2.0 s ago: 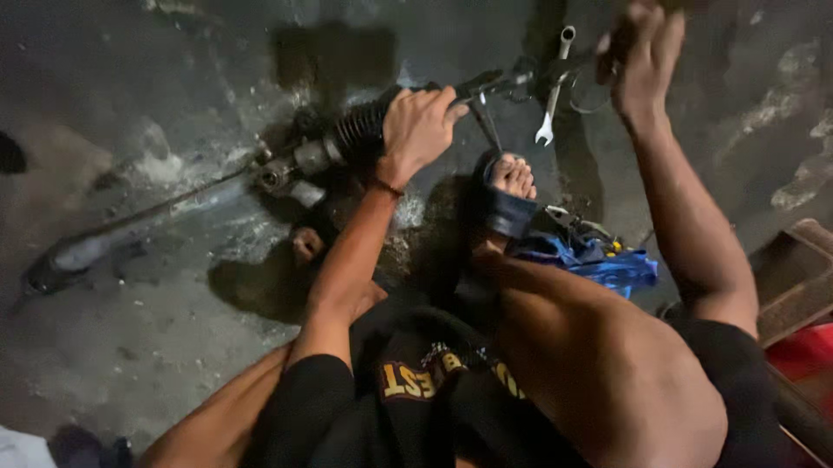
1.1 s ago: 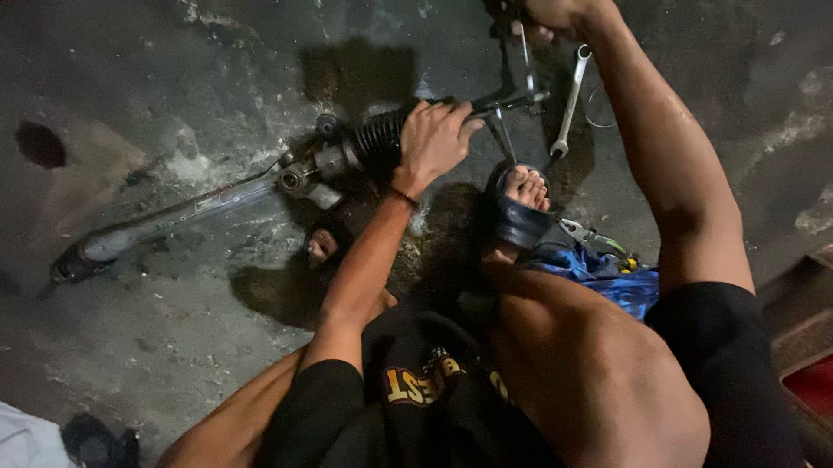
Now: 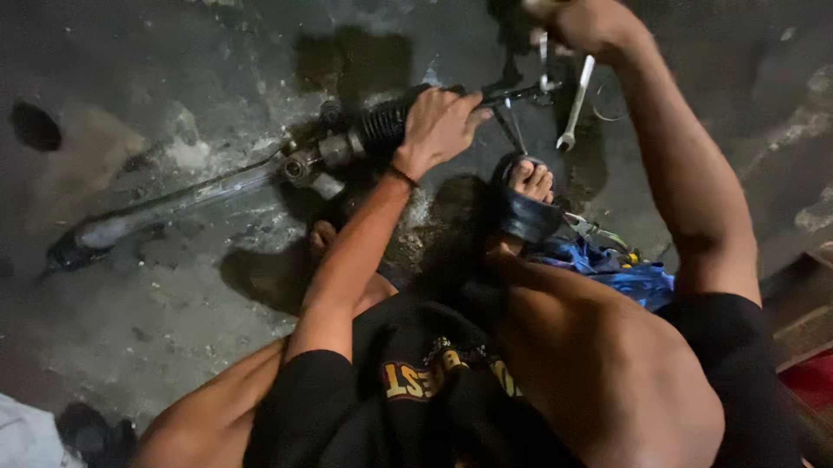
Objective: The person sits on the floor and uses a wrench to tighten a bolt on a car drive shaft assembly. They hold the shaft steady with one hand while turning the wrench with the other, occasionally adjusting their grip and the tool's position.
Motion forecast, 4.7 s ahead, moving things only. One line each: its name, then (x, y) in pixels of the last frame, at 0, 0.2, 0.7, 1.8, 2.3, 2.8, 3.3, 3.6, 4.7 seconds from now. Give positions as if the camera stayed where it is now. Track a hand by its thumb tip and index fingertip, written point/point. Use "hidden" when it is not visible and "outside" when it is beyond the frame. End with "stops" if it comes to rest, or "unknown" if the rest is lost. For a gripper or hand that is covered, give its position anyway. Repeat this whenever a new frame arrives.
silver combination wrench: (543, 39) (490, 40) (533, 30) (542, 162) (549, 169) (577, 19) (527, 33) (531, 28) (553, 162)
left hand: (490, 114)/(477, 104) (488, 112)/(475, 104) (498, 117)/(480, 112) (499, 114)/(479, 111) (496, 114)/(476, 112) (490, 110)/(471, 104) (493, 111)/(473, 104) (494, 112)/(477, 103) (502, 118)/(473, 129)
right hand: (538, 5)/(536, 28) (475, 40)/(488, 46) (511, 17)/(532, 30) (531, 161)/(533, 142) (537, 171)/(530, 149) outside outside/(507, 8) (511, 6)/(522, 13) (532, 165)/(540, 161)

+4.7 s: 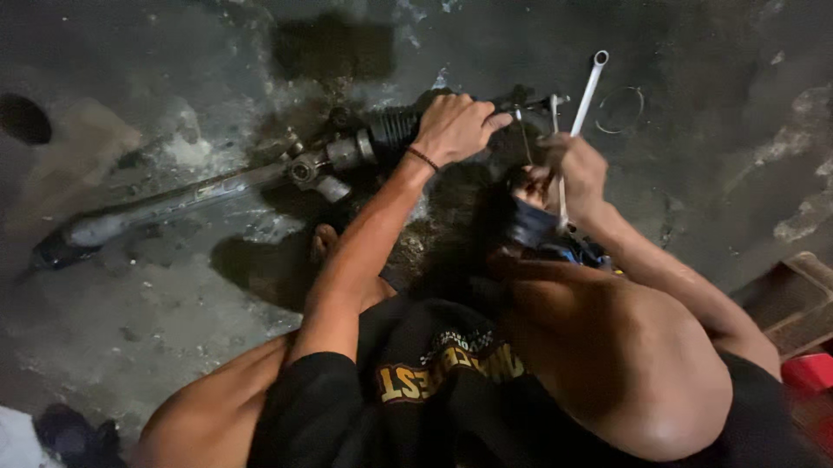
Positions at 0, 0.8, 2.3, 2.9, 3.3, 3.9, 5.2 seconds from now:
silver combination wrench: (558, 162) (550, 157) (530, 38) (593, 50) (586, 139) (549, 153) (623, 74)
left hand: (509, 119)/(479, 129) (506, 108)/(478, 117) (502, 111)/(482, 111) (507, 123)/(478, 127) (511, 121)/(476, 132) (511, 114)/(475, 126) (502, 112)/(466, 124)
right hand: (537, 165)/(546, 161) (546, 164)/(541, 157) (516, 7)/(516, 9) (565, 64)/(571, 68) (566, 118)/(564, 123) (529, 185)/(538, 169) (660, 52)/(633, 55)

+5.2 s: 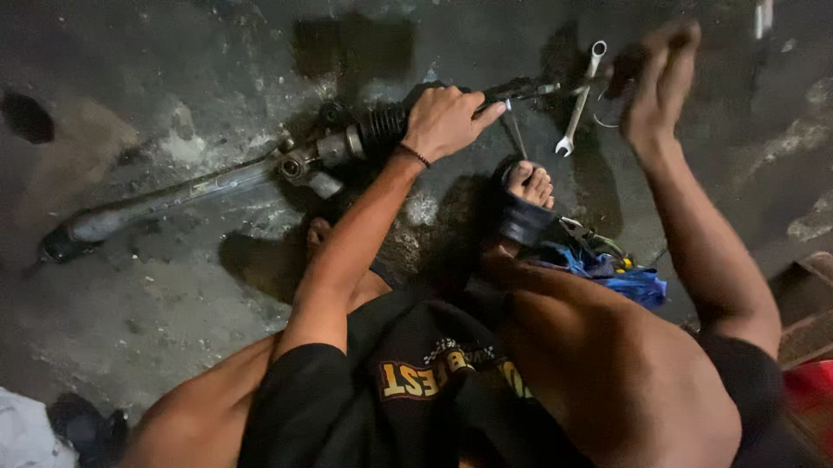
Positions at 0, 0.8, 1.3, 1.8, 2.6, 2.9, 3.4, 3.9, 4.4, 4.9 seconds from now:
silver combination wrench: (625, 72) (524, 31) (558, 47) (551, 42) (540, 34) (547, 28) (638, 93) (560, 159) (537, 161) (617, 63)
left hand: (501, 108)/(465, 119) (504, 110)/(475, 111) (503, 110)/(473, 110) (503, 111)/(477, 106) (503, 113)/(474, 113) (507, 112)/(476, 111) (508, 126)/(473, 126) (511, 116)/(471, 127) (510, 115)/(474, 124) (501, 118)/(468, 122)
right hand: (663, 50)/(636, 52) outside (537, 39)/(540, 48) unknown

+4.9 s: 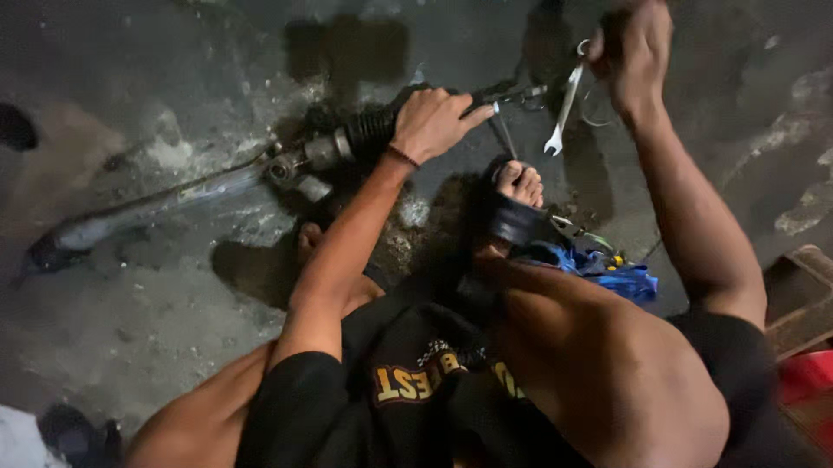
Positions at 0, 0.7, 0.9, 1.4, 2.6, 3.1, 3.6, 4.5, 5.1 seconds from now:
silver combination wrench: (601, 52) (508, 37) (526, 36) (533, 145) hidden (513, 26) (512, 33) (524, 22) (519, 29)
right hand: (632, 22)/(600, 51) (491, 16)/(511, 49) (502, 12)/(516, 30) (511, 159)/(520, 149) unknown

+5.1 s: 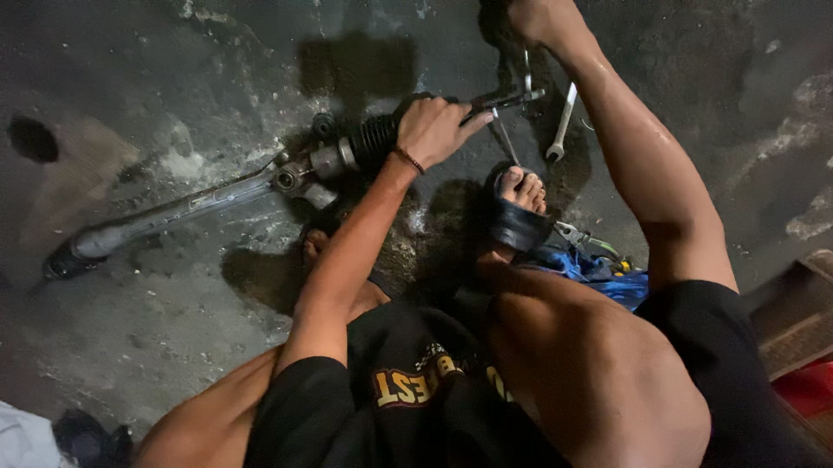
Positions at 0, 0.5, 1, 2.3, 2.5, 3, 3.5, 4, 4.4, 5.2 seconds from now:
silver combination wrench: (525, 42) (533, 38) (532, 162) (534, 35) (521, 40) (520, 45) (521, 44) (528, 33) (534, 166) (536, 160)
left hand: (489, 118)/(462, 118) (493, 119)/(456, 129) (497, 123)/(461, 134) (488, 119)/(458, 129) (487, 119)/(460, 123) (487, 120)/(459, 122) (488, 120)/(459, 126) (490, 122)/(459, 129) (492, 115)/(461, 127) (493, 118)/(456, 132)
right hand: (517, 4)/(519, 11) (512, 26)/(518, 19) (514, 184)/(528, 177) outside/(525, 6) outside/(498, 12) (511, 9)/(502, 17) (521, 9)/(511, 10) (531, 7)/outside (515, 165)/(520, 153) (522, 181)/(523, 168)

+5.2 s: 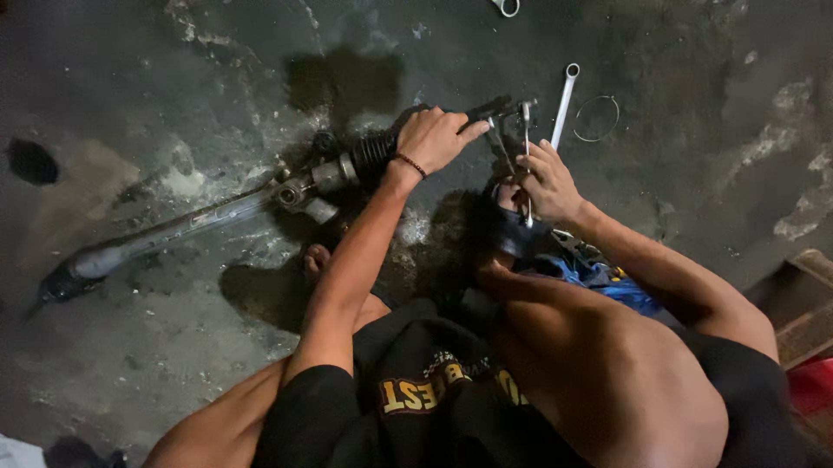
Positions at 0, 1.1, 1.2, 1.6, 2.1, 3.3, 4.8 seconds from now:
silver combination wrench: (527, 164) (545, 44) (527, 49) (515, 52) (500, 58) (522, 118) (521, 180)
left hand: (484, 125)/(448, 140) (479, 129)/(447, 140) (479, 127)/(451, 136) (481, 127)/(455, 131) (481, 127)/(454, 133) (485, 119)/(452, 135) (483, 123)/(461, 112)
right hand: (515, 185)/(515, 172) outside/(546, 12) (538, 5)/(525, 24) (513, 14)/(498, 17) (487, 20)/(481, 12) (518, 118)/(518, 116) (516, 169)/(508, 142)

